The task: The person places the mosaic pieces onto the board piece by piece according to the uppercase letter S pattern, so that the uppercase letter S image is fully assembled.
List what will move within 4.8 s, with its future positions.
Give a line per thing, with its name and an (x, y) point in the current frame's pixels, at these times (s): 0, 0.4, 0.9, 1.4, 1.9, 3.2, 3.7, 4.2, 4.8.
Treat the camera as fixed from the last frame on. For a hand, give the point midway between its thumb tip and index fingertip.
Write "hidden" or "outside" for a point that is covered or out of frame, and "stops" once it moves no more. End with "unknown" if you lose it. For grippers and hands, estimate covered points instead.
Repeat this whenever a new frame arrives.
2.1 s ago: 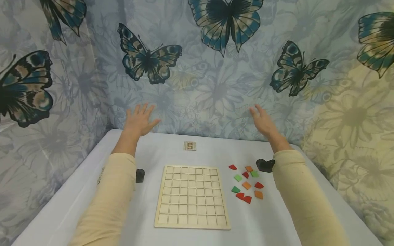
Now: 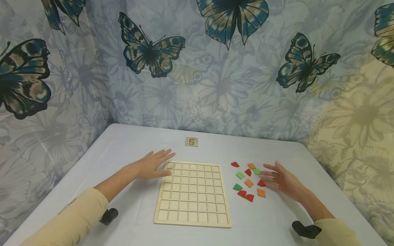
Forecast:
red quarter-circle mosaic piece: (261, 183) (261, 183) (261, 183) (261, 183) (261, 182) (250, 172) (246, 169) (238, 167) (228, 168)
right hand: (275, 165) (272, 168) (270, 168) (266, 177) (264, 180) (256, 173) (249, 169) (241, 167) (232, 168)

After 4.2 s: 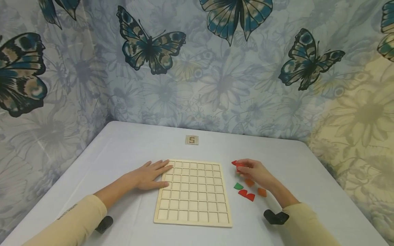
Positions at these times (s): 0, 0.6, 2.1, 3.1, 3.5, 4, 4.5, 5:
red quarter-circle mosaic piece: (239, 166) (229, 167) (204, 170) (202, 173) stops
right hand: (242, 166) (233, 167) (210, 169) (208, 170) (207, 169) (208, 167) (214, 164) (232, 158)

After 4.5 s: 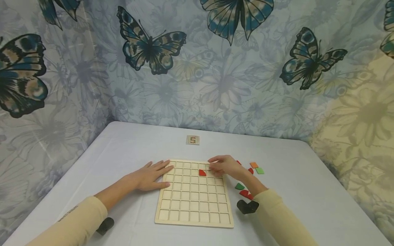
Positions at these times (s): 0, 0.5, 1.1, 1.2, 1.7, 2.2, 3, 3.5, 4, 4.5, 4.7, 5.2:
orange square mosaic piece: (251, 183) (251, 183) (251, 183) (251, 183) (251, 183) (251, 183) (252, 178) (243, 171) (230, 170) (217, 169) (213, 168) (204, 169)
right hand: (214, 164) (233, 159) (251, 163) (253, 164) (256, 172) (254, 178) (255, 179) (247, 171) (235, 169) (222, 167) (218, 167) (209, 167)

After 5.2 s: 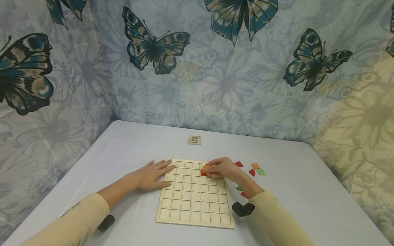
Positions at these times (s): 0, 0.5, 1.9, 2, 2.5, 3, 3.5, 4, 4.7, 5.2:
orange square mosaic piece: (206, 169) (199, 171) stops
right hand: (211, 168) (204, 168) (203, 168) (203, 167) (215, 160) (234, 158) (247, 163) (254, 171) (256, 184) (256, 196)

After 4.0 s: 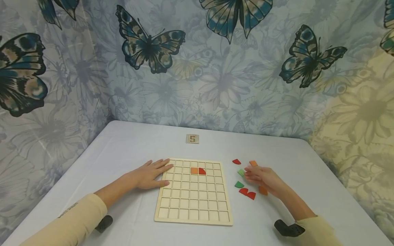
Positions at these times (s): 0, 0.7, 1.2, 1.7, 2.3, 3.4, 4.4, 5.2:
red quarter-circle mosaic piece: (252, 195) (252, 195) (252, 195) (252, 197) (247, 193) (231, 175) (203, 164) (189, 164)
right hand: (252, 169) (253, 182) (254, 193) (252, 197) (249, 190) (232, 173) (208, 162) (193, 162)

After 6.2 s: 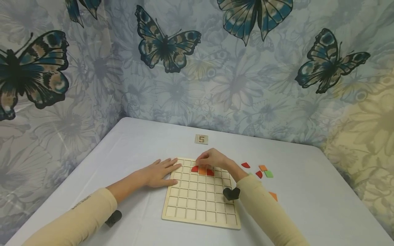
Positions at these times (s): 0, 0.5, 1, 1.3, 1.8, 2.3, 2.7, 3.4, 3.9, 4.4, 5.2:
right hand: (201, 164) (197, 161) (197, 164) (197, 163) (211, 153) (240, 151) (256, 155) (269, 164) (277, 163) (281, 162) (274, 169)

